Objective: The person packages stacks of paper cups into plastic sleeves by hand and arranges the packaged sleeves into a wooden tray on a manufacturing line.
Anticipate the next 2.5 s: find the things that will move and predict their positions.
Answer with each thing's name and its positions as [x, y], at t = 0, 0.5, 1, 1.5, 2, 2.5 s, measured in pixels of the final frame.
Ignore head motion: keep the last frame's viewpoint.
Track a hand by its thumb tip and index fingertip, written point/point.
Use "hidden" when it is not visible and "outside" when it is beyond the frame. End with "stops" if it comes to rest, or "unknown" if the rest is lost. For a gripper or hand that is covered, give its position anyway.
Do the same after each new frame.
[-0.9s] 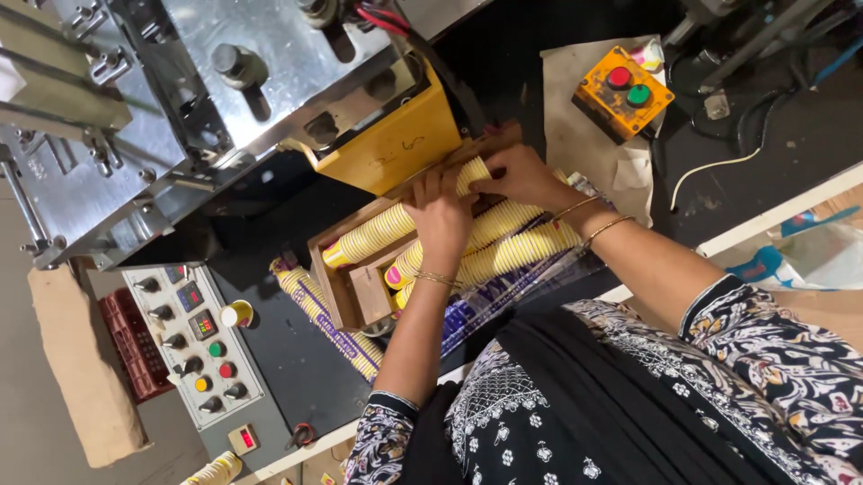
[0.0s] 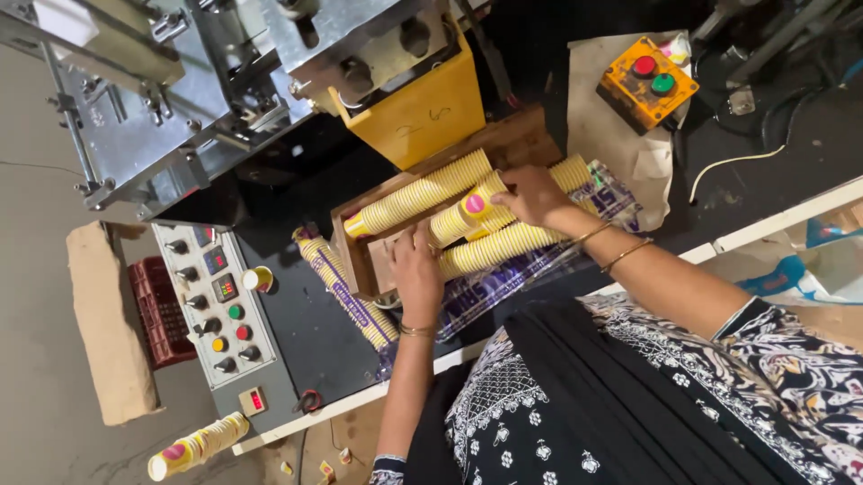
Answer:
short stack of yellow paper cups: [456, 220] [455, 222] [436, 225] stops
clear plastic sleeve with purple print: hidden hidden [501, 276] [498, 275] [481, 275] [486, 258]
left hand: [434, 249]/[423, 218] [436, 246]/[423, 218] [468, 318]/[463, 289] [464, 316]/[463, 309] [400, 309]/[409, 292] [348, 307]/[346, 298]
right hand: [489, 197]/[504, 186] [482, 205]/[494, 197] [529, 273]/[518, 264] [528, 276]/[522, 268] [530, 241]/[524, 236] [627, 189]/[617, 180]

